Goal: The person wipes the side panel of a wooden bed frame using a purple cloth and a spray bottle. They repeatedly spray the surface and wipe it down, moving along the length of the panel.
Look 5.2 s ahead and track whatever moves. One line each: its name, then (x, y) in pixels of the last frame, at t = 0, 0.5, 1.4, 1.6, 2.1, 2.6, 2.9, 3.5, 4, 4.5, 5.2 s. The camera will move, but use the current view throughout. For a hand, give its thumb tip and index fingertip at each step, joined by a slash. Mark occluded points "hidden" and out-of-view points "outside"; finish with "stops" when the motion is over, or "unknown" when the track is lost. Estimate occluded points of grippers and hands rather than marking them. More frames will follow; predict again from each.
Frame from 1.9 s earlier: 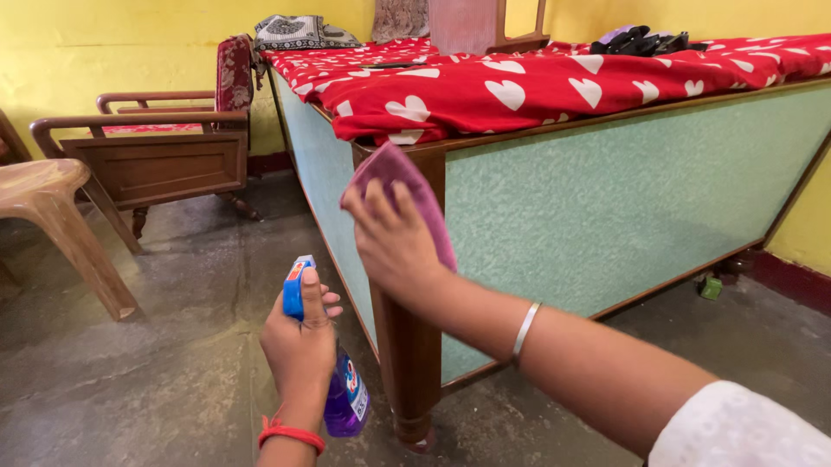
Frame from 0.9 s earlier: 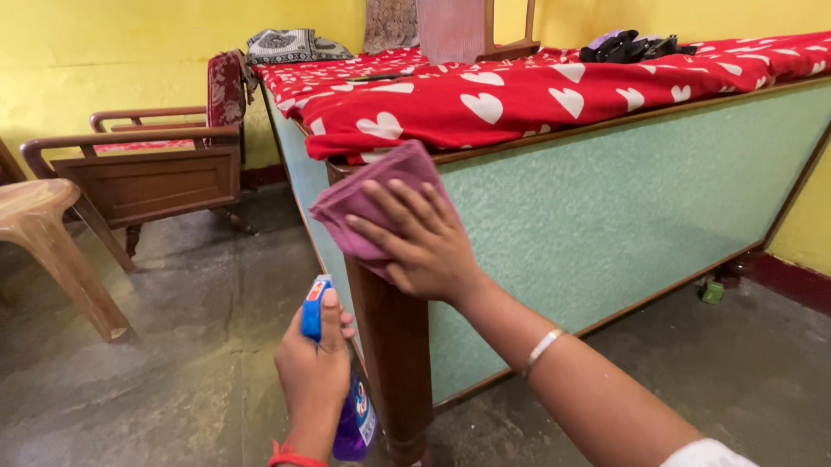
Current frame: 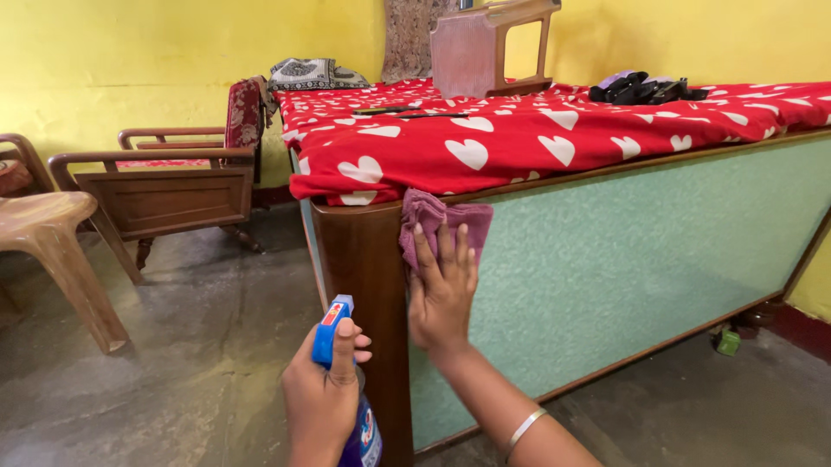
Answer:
purple cloth: (444, 231) (495, 224) (389, 254) (377, 273) (381, 284) (396, 283) (408, 286) (341, 338) (341, 325) (389, 315) (408, 326)
spray bottle with blue head and purple liquid: (348, 389) (352, 388) (394, 389) (367, 389) (361, 370) (372, 360) (392, 361) (488, 348) (490, 342) (480, 342) (539, 342)
left hand: (348, 322)/(355, 329) (355, 321)/(358, 322) (362, 309)/(387, 309) (337, 312)/(344, 310) (333, 312)/(362, 304) (335, 311)/(380, 297) (348, 301)/(371, 301) (325, 333)/(338, 310) (330, 325)/(335, 302) (384, 326)/(395, 301) (453, 344)/(461, 335)
right hand: (416, 273)/(416, 230) (478, 249)/(493, 210) (399, 302)/(406, 287) (387, 322)/(398, 292) (360, 386)/(358, 314) (359, 357)/(388, 298) (371, 348)/(401, 295) (459, 301)/(461, 291) (457, 289)/(457, 289) (442, 304)/(445, 301) (506, 304)/(511, 304)

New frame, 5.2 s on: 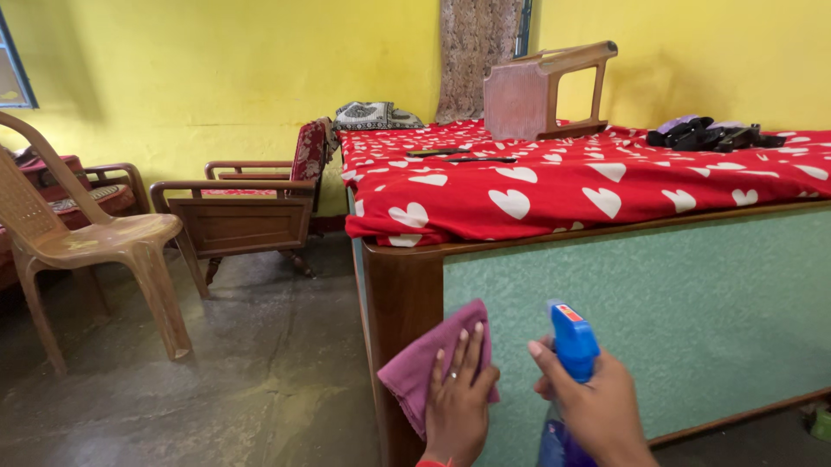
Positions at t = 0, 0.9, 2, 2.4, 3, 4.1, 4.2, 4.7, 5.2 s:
purple cloth: (439, 363) (438, 348) (435, 416) (436, 313) (426, 388) (424, 403) (417, 338) (384, 452) outside
spray bottle with blue head and purple liquid: (571, 396) (583, 423) (579, 440) (582, 434) outside outside outside (501, 453) (488, 454)
left hand: (483, 387)/(491, 379) (475, 362)/(490, 318) (483, 440)/(472, 388) (480, 334)/(464, 288) (464, 413)/(458, 367) (460, 421)/(456, 384) (449, 368)/(440, 330) (398, 426)/(351, 401) (415, 424)/(365, 402)
right hand: (538, 351)/(544, 352) (535, 375)/(546, 376) (525, 382)/(534, 380) (529, 378)/(536, 376) (534, 435)/(552, 427) outside (551, 466)/(559, 443) (471, 420)/(480, 416) (454, 431)/(469, 430)

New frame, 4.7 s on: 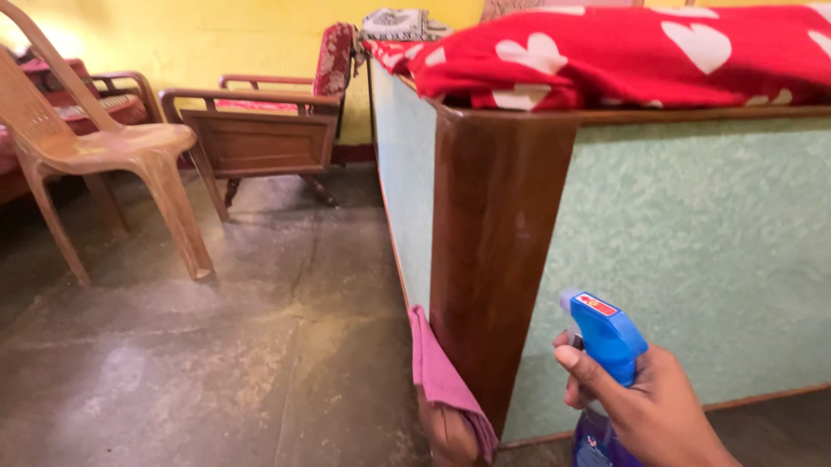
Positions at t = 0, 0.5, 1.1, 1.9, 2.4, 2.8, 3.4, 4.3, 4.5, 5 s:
purple cloth: (448, 385) (467, 407) (496, 212) (449, 421) (485, 233) (460, 406) (447, 440) (470, 398) (476, 357) (459, 249)
spray bottle with blue head and purple liquid: (606, 396) (580, 397) (640, 402) (592, 414) (596, 416) (592, 421) (606, 421) (636, 427) (671, 406) (673, 362)
left hand: (465, 358)/(407, 327) (480, 358)/(419, 329) (545, 232)/(467, 191) (473, 433)/(445, 399) (522, 247)/(487, 209) (487, 421)/(472, 400) (481, 452)/(459, 444) (498, 410)/(486, 385) (501, 368)/(486, 338) (466, 288)/(499, 248)
right hand: (568, 356)/(573, 353) (538, 368)/(551, 368) (611, 347)/(611, 350) (564, 357)/(567, 362) (574, 358)/(574, 356) (570, 367)/(573, 370) (583, 366)/(586, 367) (600, 365)/(599, 358) (627, 331)/(627, 338) (635, 301)/(624, 307)

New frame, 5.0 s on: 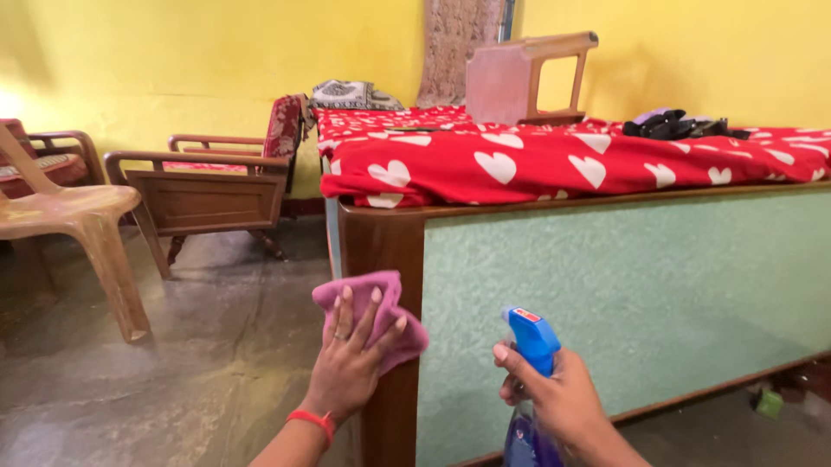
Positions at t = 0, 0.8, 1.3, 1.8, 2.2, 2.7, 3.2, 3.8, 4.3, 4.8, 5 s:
purple cloth: (373, 318) (454, 359) (465, 309) (457, 274) (468, 271) (581, 270) (537, 261) (441, 279) (433, 392) (448, 348) (420, 448)
spray bottle with blue head and purple liquid: (532, 402) (555, 390) (592, 393) (636, 426) (676, 444) (715, 461) (686, 452) (616, 438) (579, 428) (554, 426) (548, 442)
left hand: (381, 349)/(402, 316) (478, 379)/(498, 341) (503, 325)/(514, 284) (498, 290)/(504, 245) (513, 273)/(515, 230) (603, 293)/(631, 254) (555, 286)/(591, 250) (464, 310)/(488, 263) (449, 441)/(474, 381) (462, 396)/(480, 336) outside/(450, 447)
right hand: (503, 355)/(501, 359) (526, 353)/(526, 353) (560, 357)/(569, 361) (600, 377)/(607, 381) (640, 388)/(644, 392) (676, 413)/(681, 411) (645, 401)/(649, 403) (581, 381)/(580, 383) (545, 365)/(549, 371) (519, 367)/(524, 373) (507, 383)/(514, 388)

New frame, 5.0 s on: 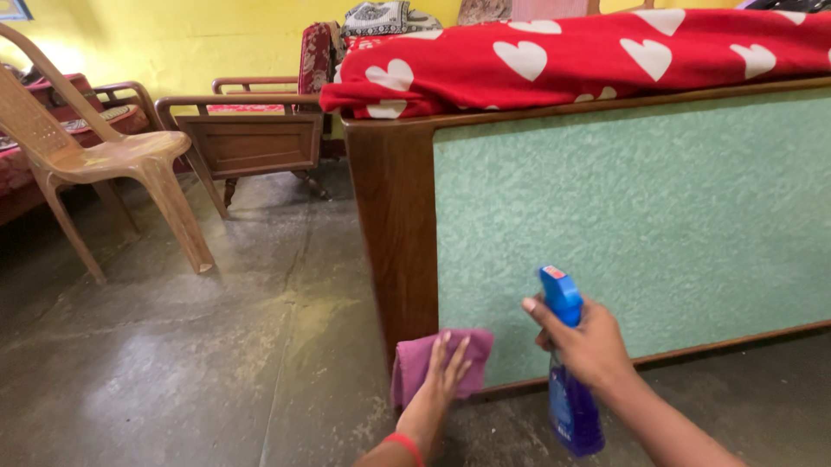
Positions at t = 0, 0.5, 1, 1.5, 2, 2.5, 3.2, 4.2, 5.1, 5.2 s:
purple cloth: (441, 365) (441, 372) (473, 367) (502, 218) (500, 353) (509, 254) (483, 194) (454, 401) (466, 402) (449, 407)
spray bottle with blue head and purple liquid: (569, 363) (552, 355) (586, 356) (609, 346) (627, 363) (618, 352) (609, 341) (666, 370) (657, 368) (641, 360)
left hand: (443, 430)/(470, 365) (411, 411)/(458, 375) (457, 404)/(490, 366) (511, 261)/(526, 213) (476, 371)/(519, 350) (514, 287)/(534, 249) (486, 248)/(504, 196) (456, 447)/(472, 401) (459, 453)/(470, 407) (440, 452)/(456, 404)
right hand: (528, 305)/(536, 312) (514, 307)/(528, 317) (548, 305)/(559, 310) (577, 292)/(584, 296) (589, 307)/(597, 312) (584, 298)/(591, 302) (577, 288)/(585, 293) (633, 322)/(640, 324) (623, 316)/(633, 319) (608, 310)/(619, 313)

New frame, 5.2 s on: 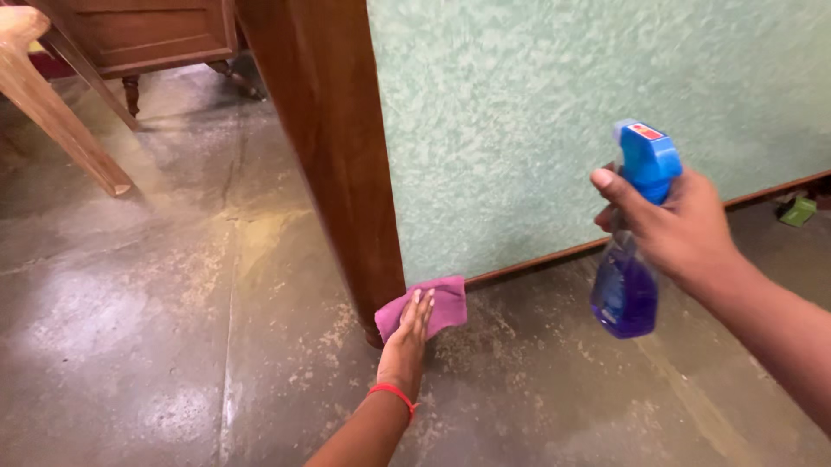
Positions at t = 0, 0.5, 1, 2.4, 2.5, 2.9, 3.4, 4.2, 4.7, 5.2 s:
purple cloth: (422, 310) (445, 297) (517, 278) (529, 253) (524, 252) (490, 233) (452, 179) (496, 263) (470, 146) (449, 170)
spray bottle with blue head and purple liquid: (634, 233) (649, 240) (679, 258) (676, 256) (668, 254) (667, 250) (664, 255) (688, 261) (637, 209) (606, 184)
left hand: (416, 354)/(428, 307) (440, 339)/(450, 295) (507, 315)/(526, 270) (510, 280)/(533, 240) (503, 279)/(527, 239) (473, 267)/(489, 219) (492, 211)/(423, 169) (500, 296)/(513, 250) (459, 198)/(475, 117) (450, 228)/(462, 152)
right hand: (601, 180)/(610, 185) (614, 184)/(621, 189) (642, 207)/(653, 215) (643, 208)/(648, 212) (636, 206)/(639, 210) (638, 195)/(638, 198) (625, 201)/(628, 201) (651, 213)/(654, 212) (628, 137)/(610, 140) (585, 113)/(574, 131)

